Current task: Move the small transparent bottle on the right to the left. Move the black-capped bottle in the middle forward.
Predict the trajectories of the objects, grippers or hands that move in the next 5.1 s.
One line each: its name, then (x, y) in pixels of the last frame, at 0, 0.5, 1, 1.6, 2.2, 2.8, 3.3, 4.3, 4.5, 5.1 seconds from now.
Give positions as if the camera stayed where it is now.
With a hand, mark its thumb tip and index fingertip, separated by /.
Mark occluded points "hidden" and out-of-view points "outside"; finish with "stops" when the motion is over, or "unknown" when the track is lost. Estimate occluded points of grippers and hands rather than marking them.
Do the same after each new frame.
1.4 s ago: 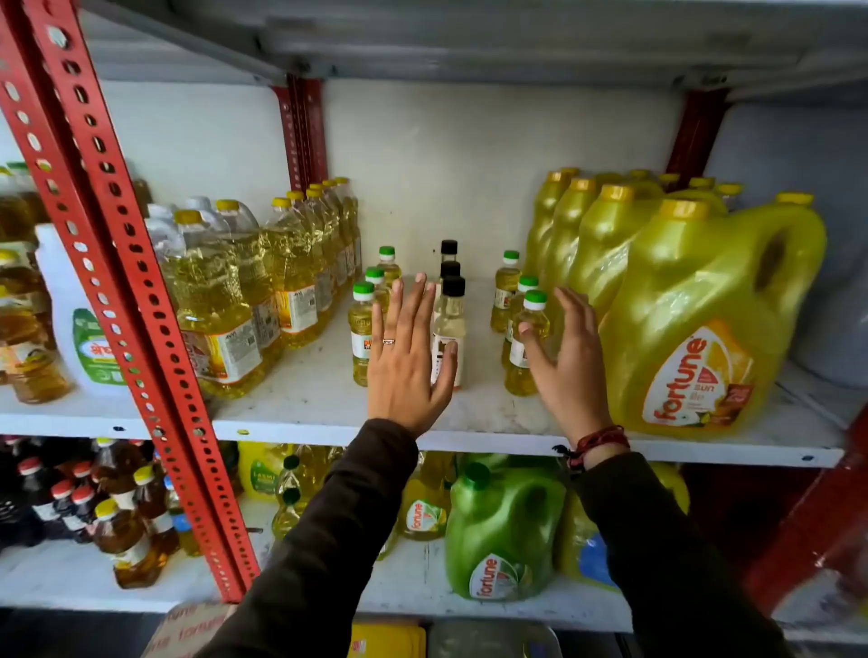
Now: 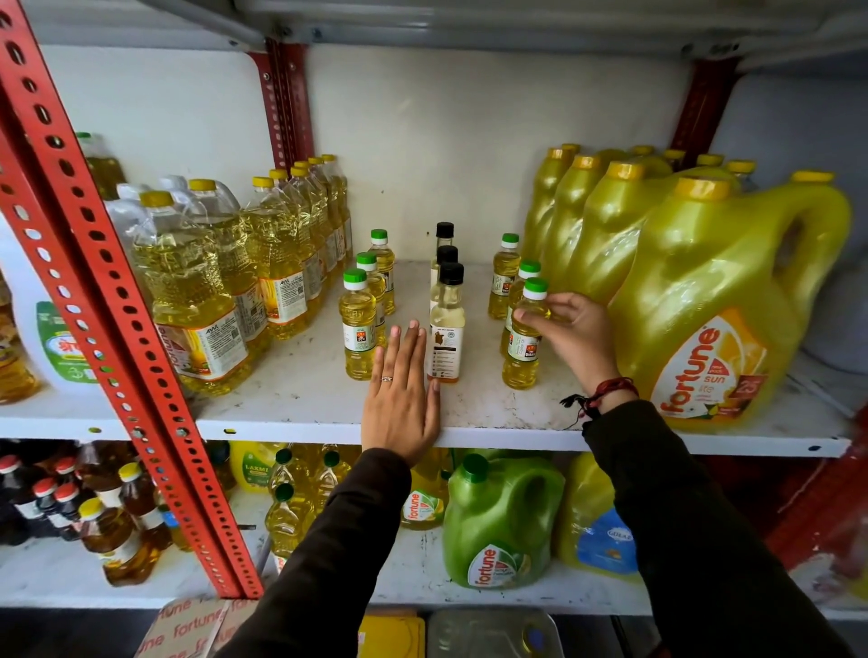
small green-capped oil bottle: (525, 338) (530, 346) (541, 364) (548, 371) (548, 362) stops
small black-capped bottle: (446, 327) (446, 327) (446, 327) (446, 327) (446, 327) (446, 327) (445, 330) (449, 354) stops
left hand: (433, 376)/(415, 328) (433, 375)/(415, 328) (433, 376)/(413, 329) (434, 375)/(414, 329) (435, 376)/(414, 329) (421, 377)/(396, 326) stops
right hand: (516, 317)/(540, 301) (517, 321)/(544, 307) (526, 338)/(553, 319) (533, 347)/(560, 324) (534, 337)/(581, 305) (437, 317)/(441, 300) (424, 307)/(451, 300) (441, 331)/(450, 324) (441, 338)/(452, 331) (433, 345)/(456, 330)

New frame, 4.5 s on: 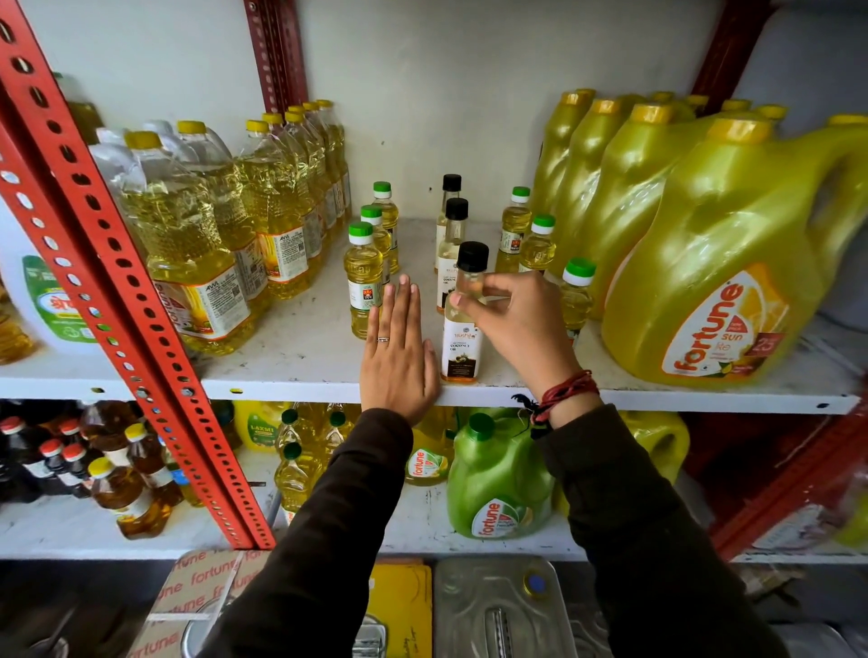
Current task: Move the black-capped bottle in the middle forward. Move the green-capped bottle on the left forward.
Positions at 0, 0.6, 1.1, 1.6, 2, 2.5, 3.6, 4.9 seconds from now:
small green-capped oil bottle: (364, 284) (364, 284) (364, 284) (365, 284) (362, 288) (361, 289) (352, 316) (353, 319)
left hand: (427, 341)/(406, 286) (430, 339)/(410, 287) (338, 333)/(313, 283) (331, 335)/(310, 284) (331, 336)/(310, 286) (331, 336)/(310, 285) (318, 339)/(299, 289) (314, 332)/(291, 285)
right hand: (454, 295)/(465, 287) (446, 301)/(469, 286) (399, 220)/(452, 173) (344, 260)/(358, 253) (324, 261)/(370, 252) (341, 263)/(358, 252) (319, 287)/(345, 275) (327, 272)/(374, 239)

